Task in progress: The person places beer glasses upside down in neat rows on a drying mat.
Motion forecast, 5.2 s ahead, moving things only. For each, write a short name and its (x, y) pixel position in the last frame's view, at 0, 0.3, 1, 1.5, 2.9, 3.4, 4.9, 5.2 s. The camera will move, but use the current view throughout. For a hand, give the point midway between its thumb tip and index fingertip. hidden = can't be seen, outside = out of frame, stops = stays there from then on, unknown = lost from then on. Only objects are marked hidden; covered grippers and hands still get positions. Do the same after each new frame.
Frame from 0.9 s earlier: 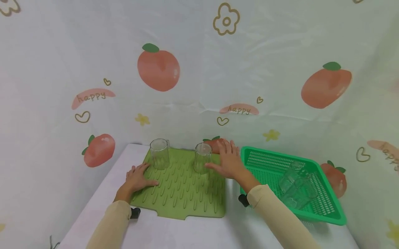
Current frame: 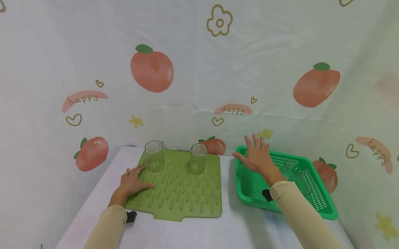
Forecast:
clear beer glass with handle: (287, 172) (287, 172) (287, 172) (287, 172) (282, 169) (283, 161) (250, 142) (241, 143)
right hand: (240, 145) (250, 146) (272, 156) (279, 163) (281, 157) (282, 151) (259, 138) (251, 140)

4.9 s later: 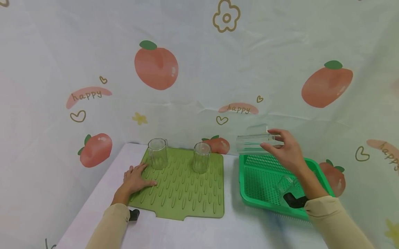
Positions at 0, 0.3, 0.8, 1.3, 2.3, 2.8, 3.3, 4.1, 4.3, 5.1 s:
clear beer glass with handle: (256, 144) (247, 144) (232, 148) (217, 156) (189, 167) (179, 175) (169, 178) (161, 180) (160, 181) (156, 181)
right hand: (265, 138) (256, 140) (242, 145) (227, 153) (199, 166) (187, 173) (177, 176) (168, 179) (167, 179) (163, 182)

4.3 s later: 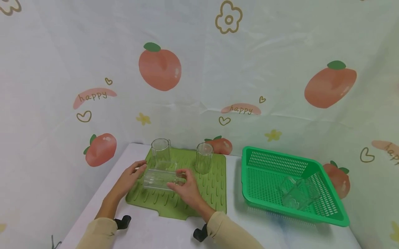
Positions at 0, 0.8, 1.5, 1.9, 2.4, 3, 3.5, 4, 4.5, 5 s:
clear beer glass with handle: (163, 180) (159, 180) (159, 180) (157, 180) (159, 179) (159, 176) (155, 176) stops
left hand: (143, 164) (150, 174) (153, 173) (152, 171) (140, 164) (142, 168) (141, 170) stops
right hand: (170, 179) (166, 182) (158, 184) (156, 185) (158, 183) (157, 179) (152, 179) (151, 179) (152, 179) (156, 177)

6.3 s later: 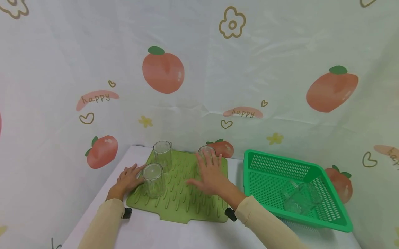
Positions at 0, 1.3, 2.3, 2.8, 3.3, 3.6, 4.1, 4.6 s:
clear beer glass with handle: (303, 199) (303, 199) (303, 199) (303, 199) (302, 199) (299, 195) (290, 179) (277, 169)
right hand: (190, 167) (247, 160) (286, 177) (294, 187) (297, 194) (295, 191) (292, 173) (286, 166)

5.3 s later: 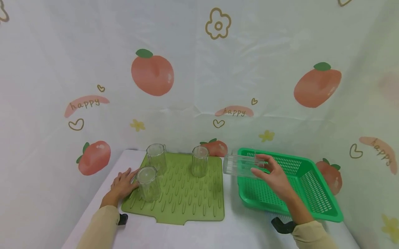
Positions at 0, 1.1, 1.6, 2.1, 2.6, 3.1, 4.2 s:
clear beer glass with handle: (244, 166) (217, 170) (207, 174) (202, 178) (199, 180) (199, 180) (196, 182)
left hand: (135, 178) (134, 178) (132, 175) (126, 154) (155, 148) (182, 169) (183, 179)
right hand: (254, 164) (226, 168) (217, 172) (209, 175) (208, 177) (208, 178) (200, 183)

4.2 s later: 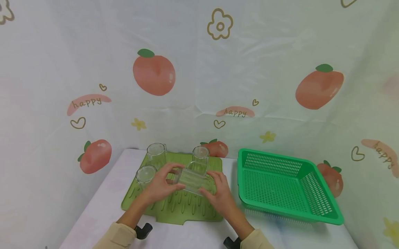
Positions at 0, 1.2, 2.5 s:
left hand: (183, 178) (160, 153) (134, 177)

